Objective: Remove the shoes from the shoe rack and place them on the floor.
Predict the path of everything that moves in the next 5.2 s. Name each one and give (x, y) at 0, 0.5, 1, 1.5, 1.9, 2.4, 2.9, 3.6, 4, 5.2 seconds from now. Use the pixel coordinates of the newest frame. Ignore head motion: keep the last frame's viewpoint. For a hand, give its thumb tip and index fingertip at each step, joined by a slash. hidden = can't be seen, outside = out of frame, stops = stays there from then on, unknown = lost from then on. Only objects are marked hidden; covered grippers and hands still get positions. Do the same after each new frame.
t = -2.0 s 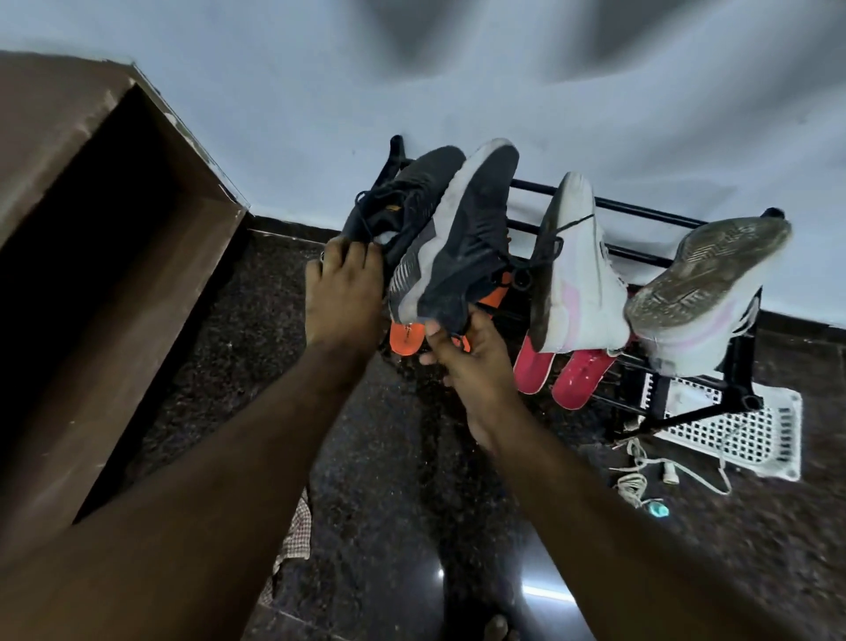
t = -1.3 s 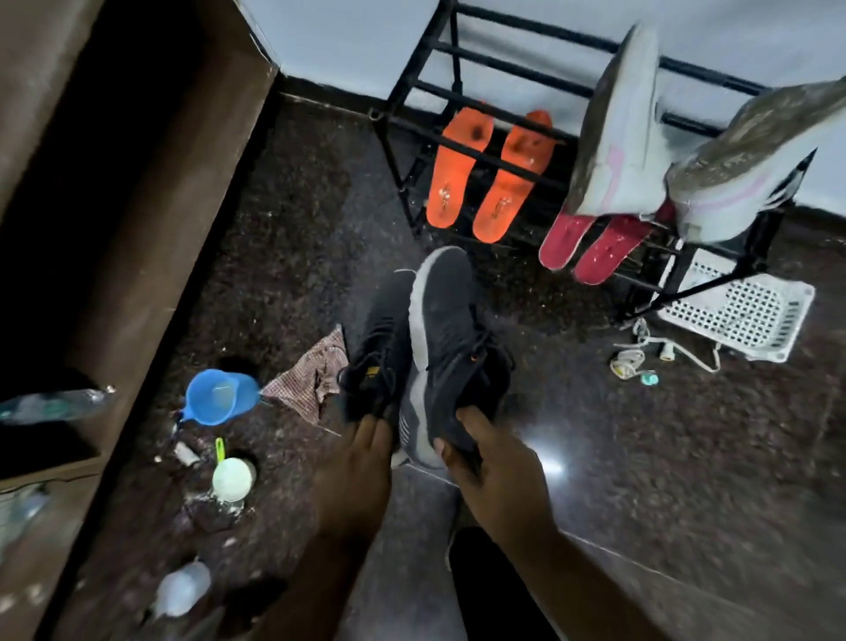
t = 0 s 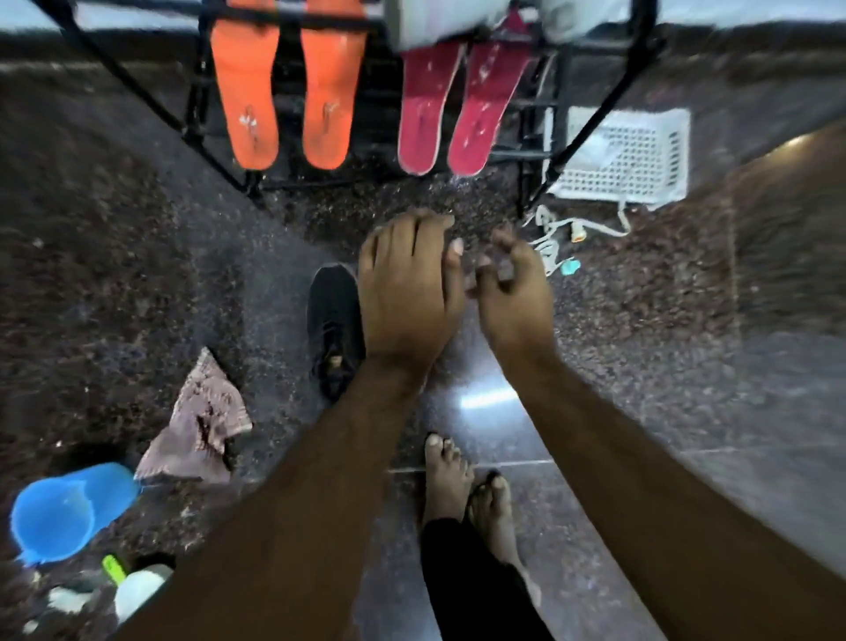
white sneaker: (443, 19) outside outside outside (441, 282) (493, 348) (502, 337) (514, 323) (507, 317) (505, 359)
white sneaker: (579, 16) outside outside (566, 117) (545, 262) (555, 334) (499, 306) (468, 318) (462, 313) (461, 347)
left hand: (446, 247)/(444, 228) (535, 42)/outside (448, 26)/outside (354, 41)/outside (467, 400)/(482, 375) (506, 410)/(516, 393) (471, 350)/(476, 348) (451, 360)/(453, 361) (455, 355)/(469, 313) (466, 396)/(455, 371)
right hand: (482, 261)/(488, 237) outside/(578, 9) outside (569, 219)/(587, 222) (555, 357)/(570, 359) (554, 394)/(567, 386) (497, 378)/(502, 378) (481, 363)/(479, 355) (503, 338)/(503, 310) (486, 378)/(493, 353)

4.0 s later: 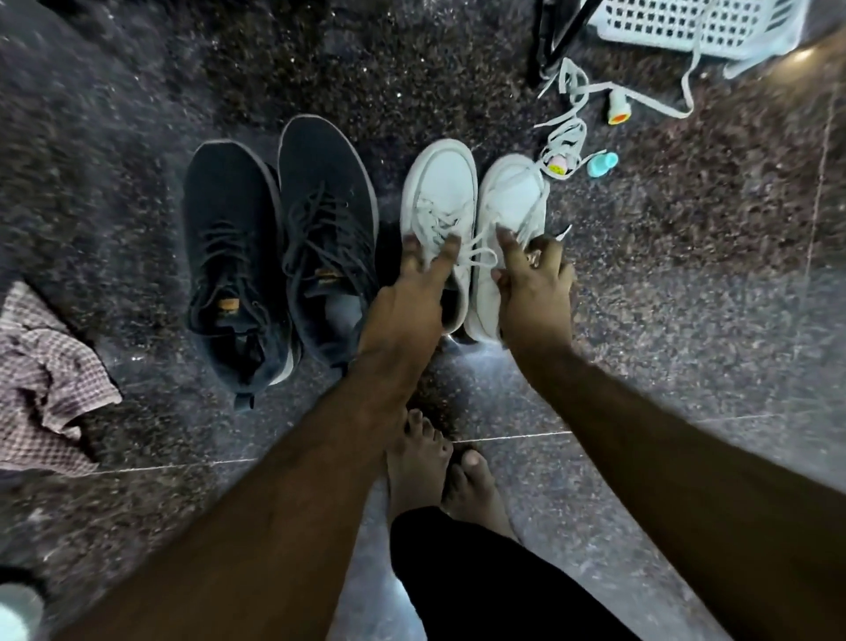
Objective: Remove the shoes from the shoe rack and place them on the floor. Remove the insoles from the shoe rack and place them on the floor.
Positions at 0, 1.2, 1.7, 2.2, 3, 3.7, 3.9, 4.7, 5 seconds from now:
white sneaker: (509, 238) (504, 318) (519, 341) (505, 243) stops
white sneaker: (439, 231) (438, 305) (462, 345) (432, 261) stops
orange insole: outside outside outside outside outside outside outside outside (212, 81)
orange insole: outside outside outside outside outside outside outside (205, 31) (362, 186)
left hand: (426, 296)/(451, 229) (442, 360)/(426, 322) (457, 402)/(442, 355) (514, 258)/(493, 255) (468, 313)/(470, 262) (156, 36)/outside outside (87, 10)/(38, 30) (208, 191)/(179, 147)
right hand: (502, 270)/(504, 226) (476, 335)/(488, 295) (513, 382)/(539, 333) (528, 260)/(533, 225) (506, 297)/(525, 254) (240, 119)/(220, 36) outside (218, 126)/(217, 133) (380, 263)/(357, 227)

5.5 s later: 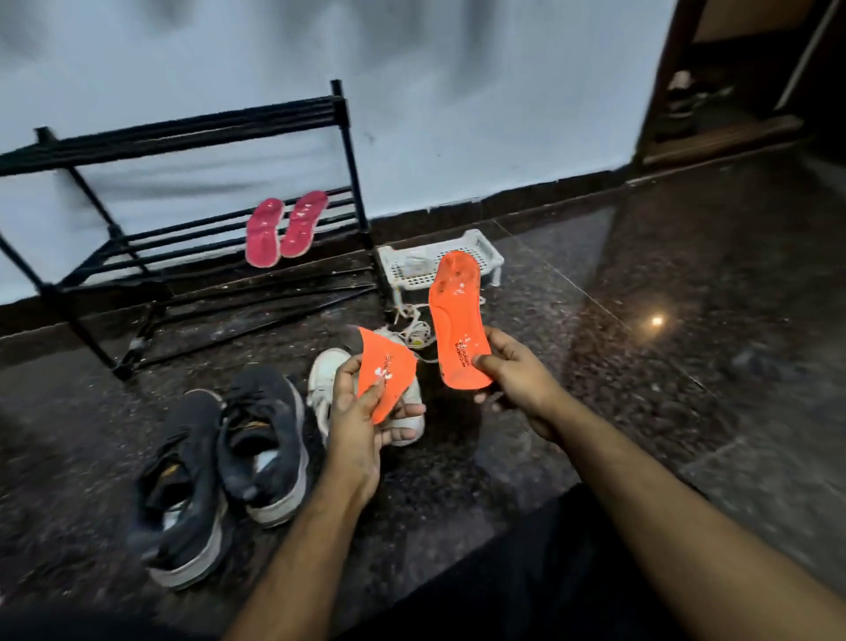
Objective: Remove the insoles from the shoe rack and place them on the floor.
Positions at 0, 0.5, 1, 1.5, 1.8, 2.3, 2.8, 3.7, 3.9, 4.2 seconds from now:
orange insole: (385, 373) (473, 350) (469, 393) (474, 388) (471, 406) stops
orange insole: (459, 320) (528, 349) stops
pink insole: (264, 233) (264, 233) (264, 233) (264, 233) (264, 233) (264, 233) (266, 235) (292, 313) (368, 347) (489, 400)
pink insole: (304, 223) (304, 223) (304, 223) (304, 223) (304, 223) (304, 223) (298, 231) (352, 306) (432, 355) (557, 396)
left hand: (381, 380)/(376, 355) (480, 352)/(471, 330) (476, 425)/(466, 407) (480, 409)/(470, 414) (426, 388)/(423, 403) (267, 324)/(268, 320) (248, 219)/(245, 231) (282, 316)/(275, 311) (357, 349)/(347, 344) (486, 396)/(467, 388)
right hand: (478, 359)/(463, 338) (537, 377)/(522, 370) (495, 381)/(506, 385) (492, 391)/(499, 387) (474, 392)/(479, 368) (344, 347)/(351, 327) (303, 221)/(305, 203) (344, 313)/(349, 293) (430, 368)/(431, 339) (546, 406)/(551, 375)

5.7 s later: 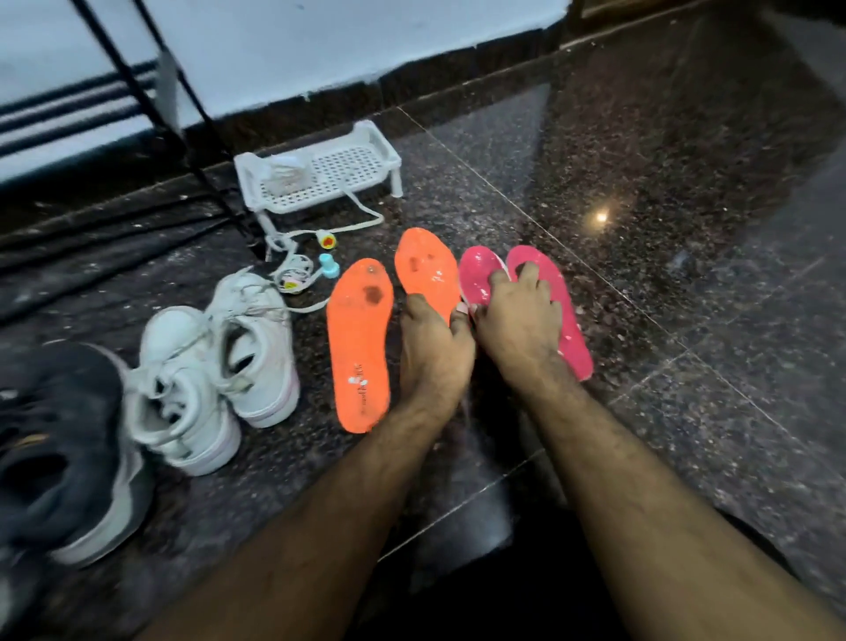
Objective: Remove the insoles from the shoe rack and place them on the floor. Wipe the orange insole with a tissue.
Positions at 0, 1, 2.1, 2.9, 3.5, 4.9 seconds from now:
white plastic basket: (319, 172) (319, 172) (319, 172) (310, 174) (331, 199) (341, 204)
white tissue: hidden hidden hidden (272, 176) (272, 176) (309, 200)
left hand: (457, 308)/(425, 305) (214, 397)/(196, 379) (222, 356)/(219, 327) (271, 246)/(257, 221) (288, 258)/(269, 228) (300, 253)/(280, 232)
right hand: (477, 304)/(498, 285) (234, 406)/(238, 377) (252, 371)/(238, 336) (318, 209)/(309, 184) (307, 222)/(334, 234) (298, 198)/(305, 184)

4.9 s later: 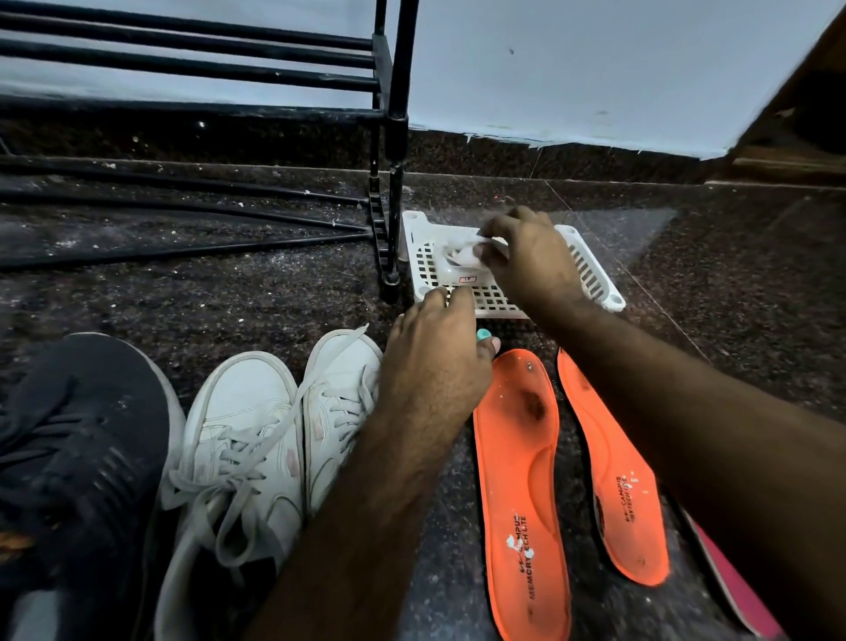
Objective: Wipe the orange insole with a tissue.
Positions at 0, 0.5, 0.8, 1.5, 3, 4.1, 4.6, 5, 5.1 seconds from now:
white tissue: (473, 252) (475, 233) (511, 347) (572, 617) (508, 513) (525, 509) (579, 523) (547, 341) (523, 291)
small white tissue piece: hidden hidden hidden hidden (585, 490) (547, 560) (559, 564) stops
left hand: (495, 332)/(467, 292) (489, 289)/(465, 279) (471, 279)/(562, 301) (581, 600)/(559, 544) (520, 503)/(490, 462) (512, 489)/(510, 464) (579, 505)/(552, 477) (533, 362)/(490, 287) (509, 320)/(476, 253)
right hand: (476, 250)/(486, 235) (494, 257)/(494, 230) (551, 398)/(538, 352) outside/(628, 564) (612, 527)/(616, 513) (558, 539)/(568, 484) (595, 523)/(592, 467) (557, 360)/(566, 328) (533, 306)/(544, 275)

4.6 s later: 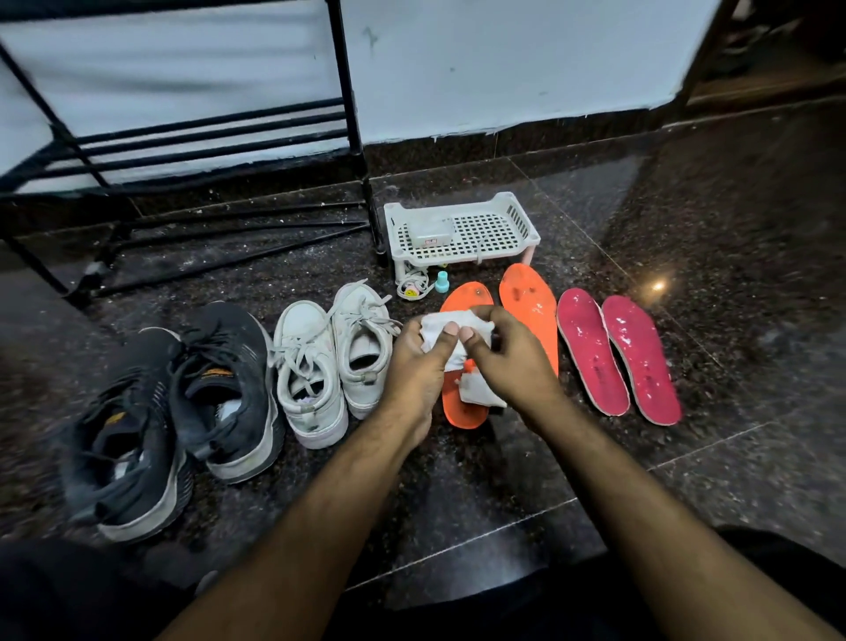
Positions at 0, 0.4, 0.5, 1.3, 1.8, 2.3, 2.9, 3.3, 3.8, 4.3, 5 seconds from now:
orange insole: (465, 357) (465, 357) (465, 357) (465, 357) (465, 357) (465, 357) (465, 357) (465, 357) (465, 357) (465, 345) (466, 406)
white tissue: (453, 334) (444, 259) (438, 237) (423, 193) (432, 217) (431, 235) (437, 228) stops
small white tissue piece: (480, 389) (480, 389) (480, 389) (480, 389) (480, 389) (480, 389) (480, 389) (480, 389) (479, 386) (477, 391) (494, 375)
left hand: (453, 327)/(448, 323) (441, 272)/(414, 237) (434, 255)/(411, 221) (414, 212)/(410, 181) (426, 232)/(420, 234) (421, 232)/(423, 229) (428, 273)/(435, 250) (439, 359)/(449, 327) (449, 394)/(445, 356) (461, 388)/(440, 356) (449, 400)/(447, 408)
right hand: (459, 333)/(466, 314) (452, 268)/(457, 252) (447, 245)/(454, 227) (426, 196)/(428, 186) (442, 207)/(453, 192) (443, 237)/(446, 229) (475, 261)/(468, 244) (502, 349)/(492, 326) (475, 394)/(479, 368) (467, 407)/(474, 381) (494, 376)/(502, 371)

